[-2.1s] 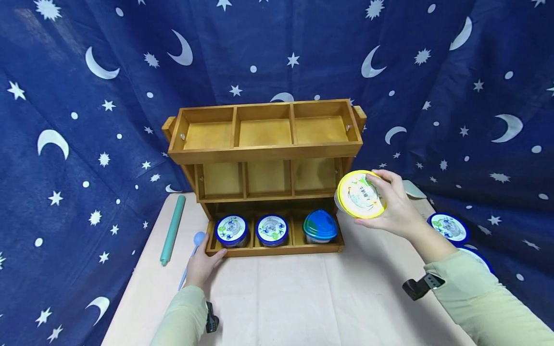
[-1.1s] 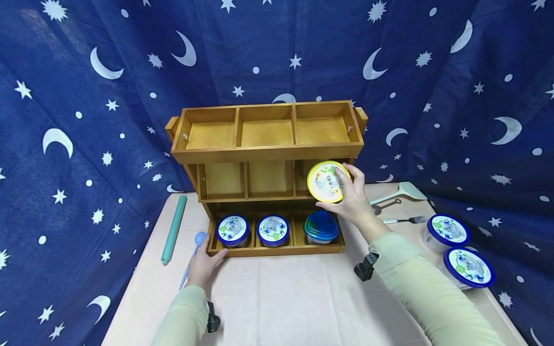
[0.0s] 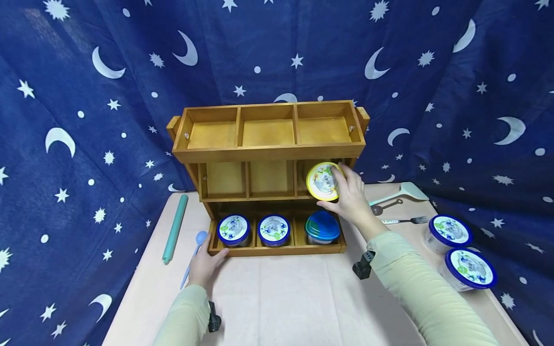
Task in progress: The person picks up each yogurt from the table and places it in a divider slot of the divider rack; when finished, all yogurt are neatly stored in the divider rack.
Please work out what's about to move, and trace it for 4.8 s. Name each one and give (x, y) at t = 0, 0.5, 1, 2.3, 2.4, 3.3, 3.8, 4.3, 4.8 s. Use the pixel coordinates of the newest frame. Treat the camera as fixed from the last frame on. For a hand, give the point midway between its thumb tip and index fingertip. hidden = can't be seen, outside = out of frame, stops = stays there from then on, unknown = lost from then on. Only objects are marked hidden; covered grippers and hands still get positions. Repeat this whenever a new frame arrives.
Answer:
yogurt cup with blue lid: (468, 270) (468, 270) (468, 270) (462, 270) (462, 269) (449, 256) (419, 239) (398, 226) (379, 223)
right hand: (331, 187) (362, 192) (400, 204) (472, 252) (472, 253) (459, 251) (427, 233) (404, 223) (381, 222)

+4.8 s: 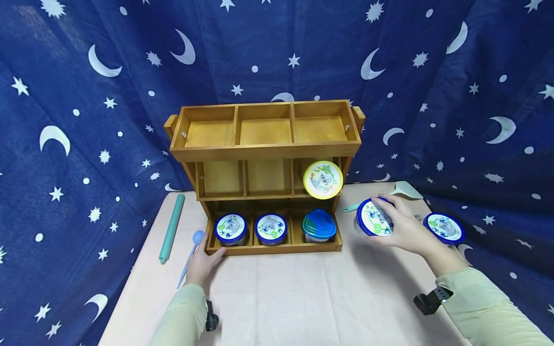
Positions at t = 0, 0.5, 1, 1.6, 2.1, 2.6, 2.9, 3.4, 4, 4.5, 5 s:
yogurt cup with blue lid: (375, 219) (359, 219) (331, 214) (296, 203) (275, 192) (271, 187) (271, 184) stops
right hand: (377, 219) (358, 223) (331, 220) (296, 211) (276, 202) (273, 196) (275, 192) (276, 189) (297, 197) (339, 195) (384, 195)

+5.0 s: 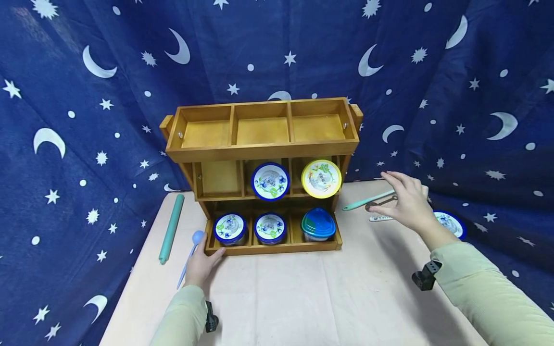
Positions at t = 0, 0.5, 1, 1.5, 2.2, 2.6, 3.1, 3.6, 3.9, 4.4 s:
yogurt cup with blue lid: (445, 227) (445, 227) (440, 228) (438, 228) (429, 234) (416, 235) (383, 224) (357, 224) (344, 229) (328, 235)
right hand: (383, 193) (423, 200) (443, 220) (446, 226) (441, 234) (425, 235) (390, 226) (361, 229) (347, 236) (332, 243)

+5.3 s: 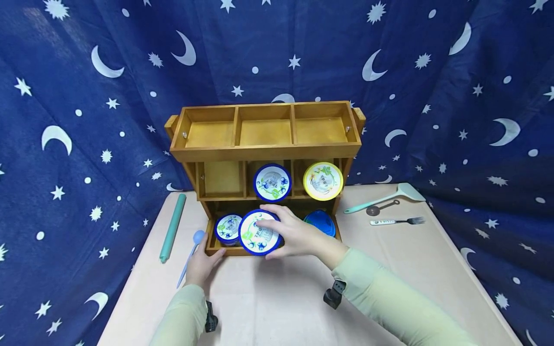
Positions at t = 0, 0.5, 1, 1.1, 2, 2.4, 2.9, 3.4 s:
yogurt cup with blue lid: (260, 233) (233, 214) (224, 195) (223, 193) (219, 186) (222, 185) stops
right hand: (265, 244) (238, 225) (229, 205) (228, 202) (223, 193) (227, 193) (230, 192) (237, 192)

